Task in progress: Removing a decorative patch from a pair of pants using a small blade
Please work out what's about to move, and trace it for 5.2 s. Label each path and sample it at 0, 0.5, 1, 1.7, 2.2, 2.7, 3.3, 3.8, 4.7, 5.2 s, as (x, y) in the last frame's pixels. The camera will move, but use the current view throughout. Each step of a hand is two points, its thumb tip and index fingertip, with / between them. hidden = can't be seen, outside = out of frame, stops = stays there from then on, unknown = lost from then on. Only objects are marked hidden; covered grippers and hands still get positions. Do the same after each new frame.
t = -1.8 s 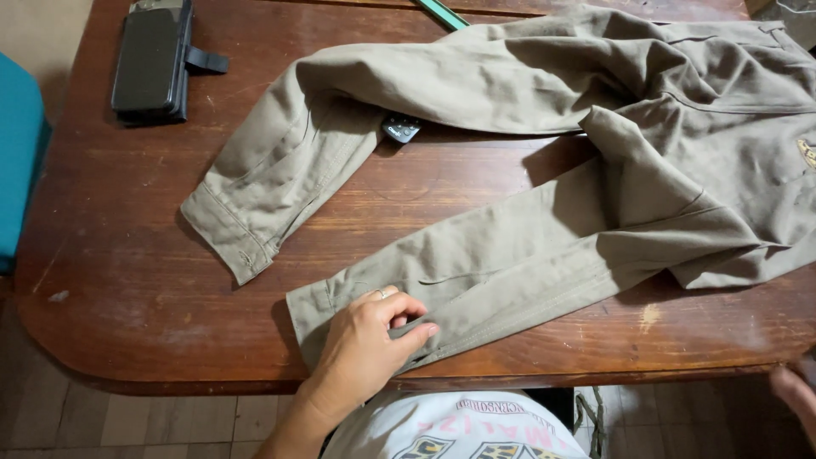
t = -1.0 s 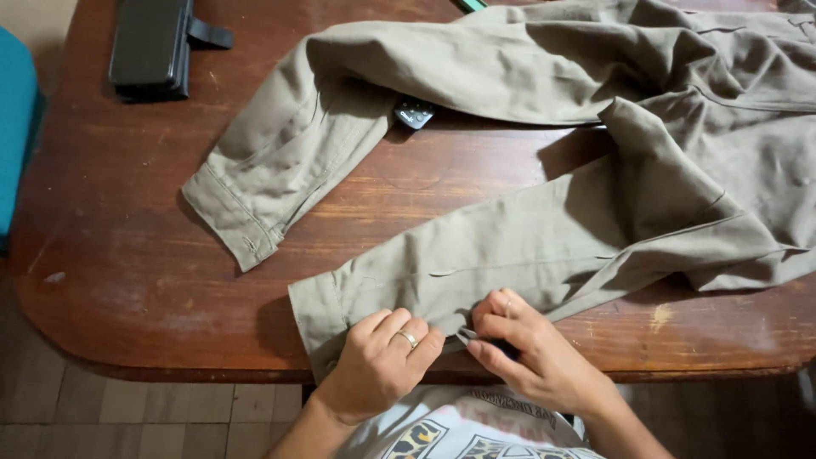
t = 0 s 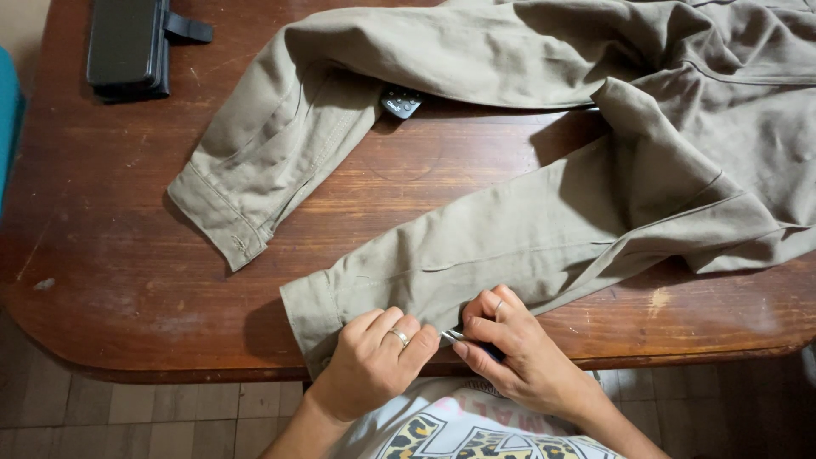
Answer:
khaki pants: (629, 144) (631, 145) (634, 145) (634, 146) (636, 147) (635, 146) (647, 146) stops
small dark-handled thread snips: (476, 344) (476, 336) (477, 345) (472, 343) (470, 337) (497, 320) (519, 340) (522, 335) (562, 291) (536, 301)
left hand: (427, 323)/(423, 337) (432, 327)/(425, 339) (427, 326)/(425, 339) (428, 327)/(422, 341) (434, 321)/(418, 342) (432, 320)/(413, 348) (480, 303)/(474, 308) (481, 304)/(476, 317) (476, 307)/(468, 324) (451, 322)/(449, 311)
right hand: (458, 346)/(473, 354) (460, 334)/(467, 339) (458, 346)/(474, 355) (454, 344)/(470, 352) (455, 334)/(466, 342) (482, 316)/(490, 328) (499, 336)/(507, 349) (502, 330)/(516, 344) (557, 290)/(548, 285) (520, 298)/(511, 291)

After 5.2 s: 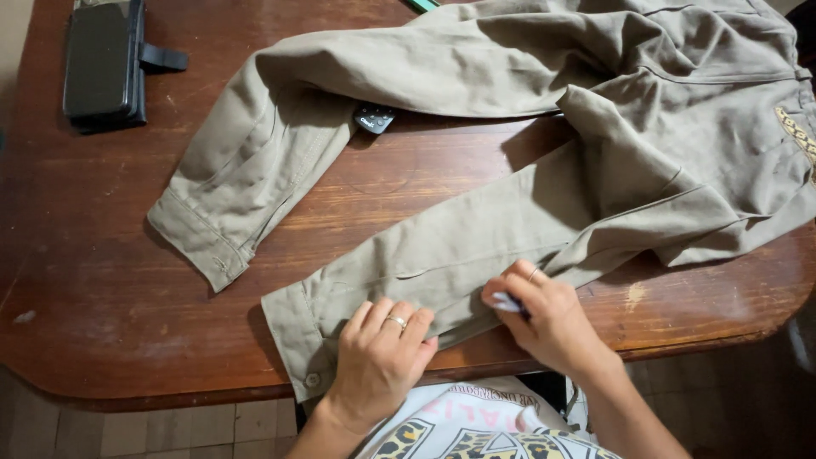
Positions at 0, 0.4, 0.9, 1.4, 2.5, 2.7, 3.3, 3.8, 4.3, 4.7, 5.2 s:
small dark-handled thread snips: (513, 305) (512, 307) (502, 312) (500, 338) hidden hidden (731, 196) (505, 292) (466, 311) stops
left hand: (431, 330)/(427, 320) (442, 310)/(433, 319) (449, 311)/(444, 307) (458, 306)/(441, 308) (378, 344)/(370, 325) (370, 342)/(365, 334) (425, 299)/(427, 298) (421, 299)/(429, 297) stops
right hand: (497, 303)/(488, 296) (491, 311)/(469, 291) (486, 313)/(481, 308) (472, 338)/(476, 351) (761, 320)/(770, 309) (723, 262)/(758, 239) (702, 190)/(740, 189) (504, 300)/(494, 301) (451, 310)/(460, 315) (450, 312)/(461, 319) (452, 306)/(459, 309)

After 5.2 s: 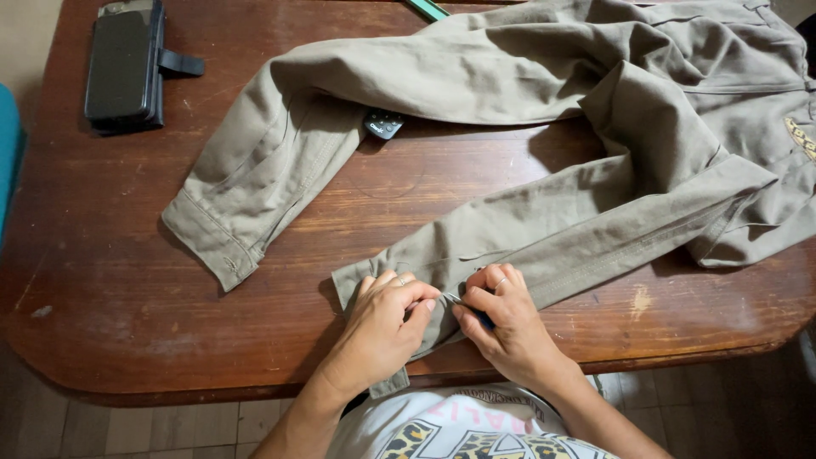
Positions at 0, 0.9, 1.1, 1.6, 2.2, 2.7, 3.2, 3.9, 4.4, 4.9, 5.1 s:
small dark-handled thread snips: (471, 310) (521, 297) (515, 300) (510, 299) (515, 290) (509, 301) (531, 266) (520, 291) (502, 327) (497, 384) (610, 361)
left hand: (432, 301)/(438, 305) (473, 312)/(454, 297) (484, 295)/(469, 286) (475, 286)/(477, 286) (475, 287)/(477, 291) (475, 288)/(476, 290) (475, 289)/(477, 291) (473, 302)/(470, 296) (479, 302)/(468, 294) (472, 299)/(461, 295) (450, 339)/(444, 296)
right hand: (458, 309)/(465, 313) (507, 298)/(508, 300) (498, 300)/(504, 309) (494, 299)/(499, 306) (500, 290)/(505, 295) (495, 303)/(510, 313) (519, 267)/(514, 282) (486, 286)/(481, 279) (486, 318)/(474, 330) (476, 384)/(461, 395) (585, 372)/(560, 369)

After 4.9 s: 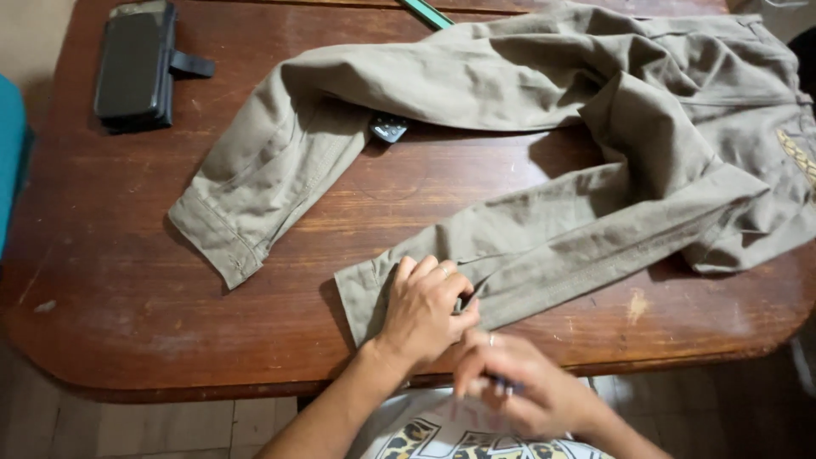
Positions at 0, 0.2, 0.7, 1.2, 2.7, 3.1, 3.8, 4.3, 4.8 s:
khaki pants: (611, 171) (609, 173) (609, 175) (612, 175) (587, 177) stops
small dark-handled thread snips: (501, 382) (609, 365) hidden hidden (449, 355) (450, 355) (447, 351) (449, 356) (447, 345)
left hand: (475, 302)/(464, 298) (452, 340)/(448, 298) (413, 332)/(419, 312) (417, 331)/(409, 327) (413, 338)/(403, 348) (409, 336)/(404, 349) (415, 337)/(403, 347) stops
right hand: (481, 381)/(465, 394) (585, 375)/(560, 372) unknown

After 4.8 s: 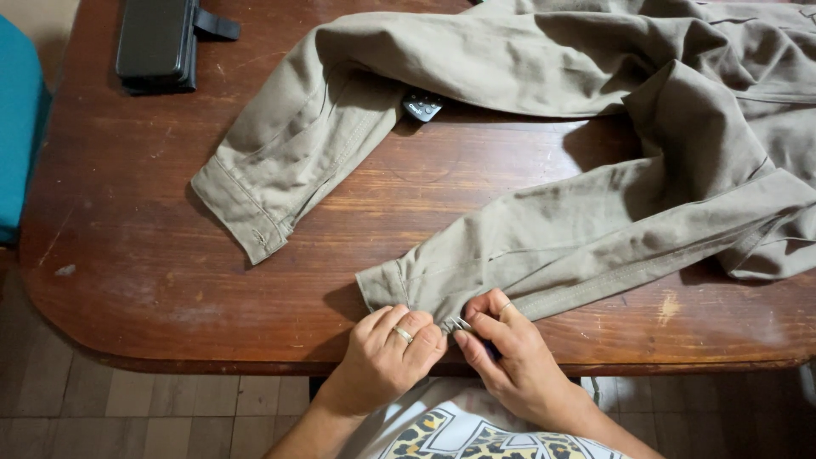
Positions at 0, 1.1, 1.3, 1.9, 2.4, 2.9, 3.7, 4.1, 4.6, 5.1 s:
khaki pants: (650, 164) (653, 165) (654, 164) (651, 165) (659, 163) (670, 160) (666, 162) stops
small dark-handled thread snips: (476, 335) (478, 347) (478, 347) (483, 333) (553, 310) (534, 313) (523, 339) (526, 325) (525, 318) (523, 335)
left hand: (447, 328)/(432, 336) (444, 325)/(430, 335) (443, 323)/(430, 337) (442, 321)/(429, 338) (457, 317)/(452, 308) (479, 295)/(474, 317) (485, 309)/(474, 325) (485, 312)/(474, 326) (483, 309)/(472, 324) (476, 326)/(467, 312)
right hand: (461, 334)/(468, 341) (459, 345)/(476, 358) (458, 344)/(475, 358) (464, 331)/(475, 340) (540, 311)/(524, 319) (517, 309)/(529, 324) (503, 337)/(520, 354) (507, 321)/(526, 336) (497, 318)/(484, 288) (512, 338)/(500, 332)

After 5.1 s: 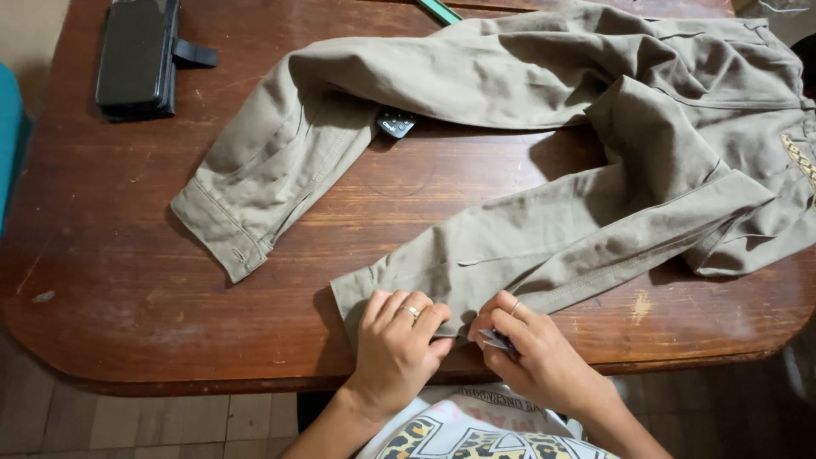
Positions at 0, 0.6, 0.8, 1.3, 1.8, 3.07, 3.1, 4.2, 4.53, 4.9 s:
small dark-handled thread snips: (497, 340) (472, 333) (478, 311) (592, 340) (497, 297) (476, 316) (476, 317) (478, 304) (487, 304) (458, 334)
left hand: (454, 334)/(443, 320) (440, 314)/(426, 329) (438, 322)/(428, 325) (417, 344)/(417, 322) (401, 332)/(401, 331) (426, 324)/(435, 309) (426, 324)/(435, 309) (400, 331)/(392, 300) (400, 320)/(407, 319) (409, 313)/(414, 307)
right hand: (487, 344)/(475, 338) (456, 337)/(447, 349) (487, 317)/(464, 313) (556, 369)/(537, 349) (479, 298)/(464, 285) (455, 321)/(465, 313) (454, 321)/(465, 313) (445, 309)/(446, 307) (454, 304)/(458, 302) (444, 342)/(449, 337)

